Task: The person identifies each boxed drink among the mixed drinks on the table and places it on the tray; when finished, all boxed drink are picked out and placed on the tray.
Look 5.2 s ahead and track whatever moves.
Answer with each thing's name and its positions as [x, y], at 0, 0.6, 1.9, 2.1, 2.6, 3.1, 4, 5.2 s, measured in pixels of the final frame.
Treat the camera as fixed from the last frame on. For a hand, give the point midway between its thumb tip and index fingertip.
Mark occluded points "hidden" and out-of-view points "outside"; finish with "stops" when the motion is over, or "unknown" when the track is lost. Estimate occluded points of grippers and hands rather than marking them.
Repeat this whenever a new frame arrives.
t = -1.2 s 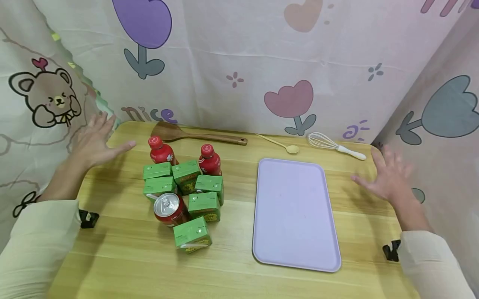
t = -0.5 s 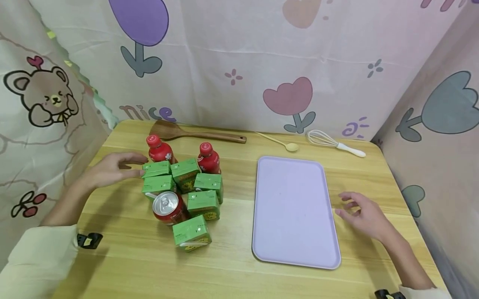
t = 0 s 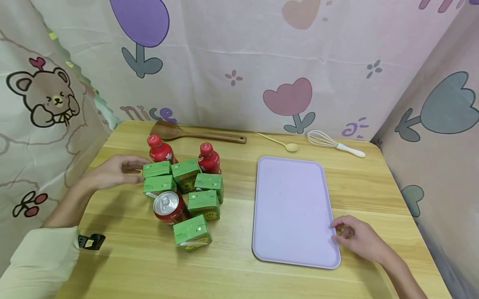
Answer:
green drink carton: [157, 170] [157, 171] [150, 165] [147, 162] [145, 150] [166, 139] [246, 133] [306, 147]
left hand: [141, 172] [142, 173] [132, 163] [127, 157] [122, 144] [144, 129] [232, 124] [299, 139]
right hand: [329, 235] [327, 245] [323, 241] stops

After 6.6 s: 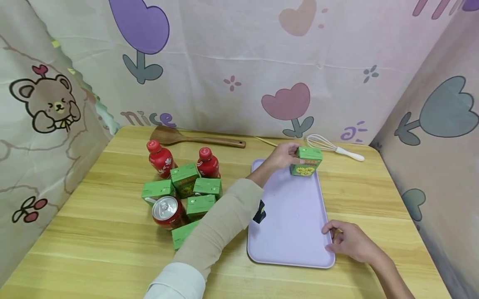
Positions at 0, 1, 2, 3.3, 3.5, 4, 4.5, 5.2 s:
green drink carton: [185, 179] [185, 179] [185, 179] [187, 178] [186, 178] [186, 176] [183, 170] [177, 158]
left hand: [300, 153] [301, 134] [195, 135] [180, 174] [180, 174] [179, 170] [176, 160] [171, 145]

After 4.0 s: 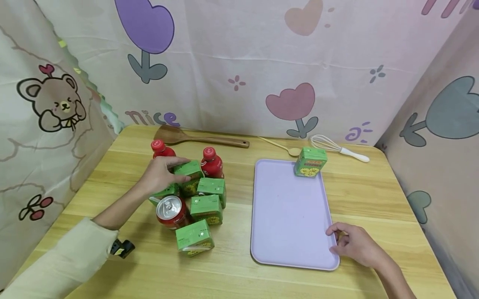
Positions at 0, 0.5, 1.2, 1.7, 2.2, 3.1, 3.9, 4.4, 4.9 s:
green drink carton: [190, 176] [187, 170] [181, 157] [178, 143] [191, 131] [250, 138] [281, 151] [284, 156] [282, 160]
left hand: [183, 170] [180, 160] [175, 144] [168, 127] [183, 114] [247, 122] [281, 138] [285, 145] [283, 152]

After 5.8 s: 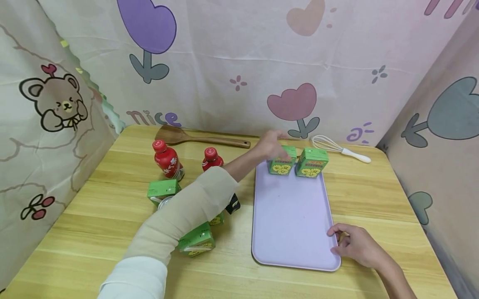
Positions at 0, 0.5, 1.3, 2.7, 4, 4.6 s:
green drink carton: [162, 190] [162, 190] [162, 190] [165, 190] [170, 181] [171, 172]
left hand: [286, 147] [285, 147] [187, 172] [159, 192] [161, 178] [161, 165]

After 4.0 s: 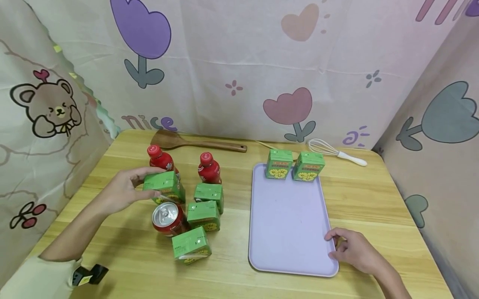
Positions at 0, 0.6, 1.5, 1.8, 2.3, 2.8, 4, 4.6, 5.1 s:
green drink carton: [165, 187] [166, 178] [187, 163] [203, 156] [242, 154] [275, 158] [307, 186] [313, 186] [313, 186]
left hand: [156, 183] [156, 171] [177, 151] [195, 143] [238, 142] [273, 148] [310, 180] [317, 180] [320, 177]

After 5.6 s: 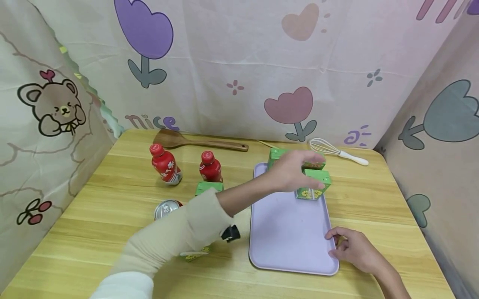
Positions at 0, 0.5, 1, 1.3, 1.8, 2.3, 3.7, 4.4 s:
green drink carton: [209, 187] [209, 187] [209, 187] [209, 187] [209, 187] [209, 193] [211, 185] [234, 179]
left hand: [322, 174] [274, 172] [217, 181] [199, 186] [197, 190] [201, 191] [206, 180] [229, 171]

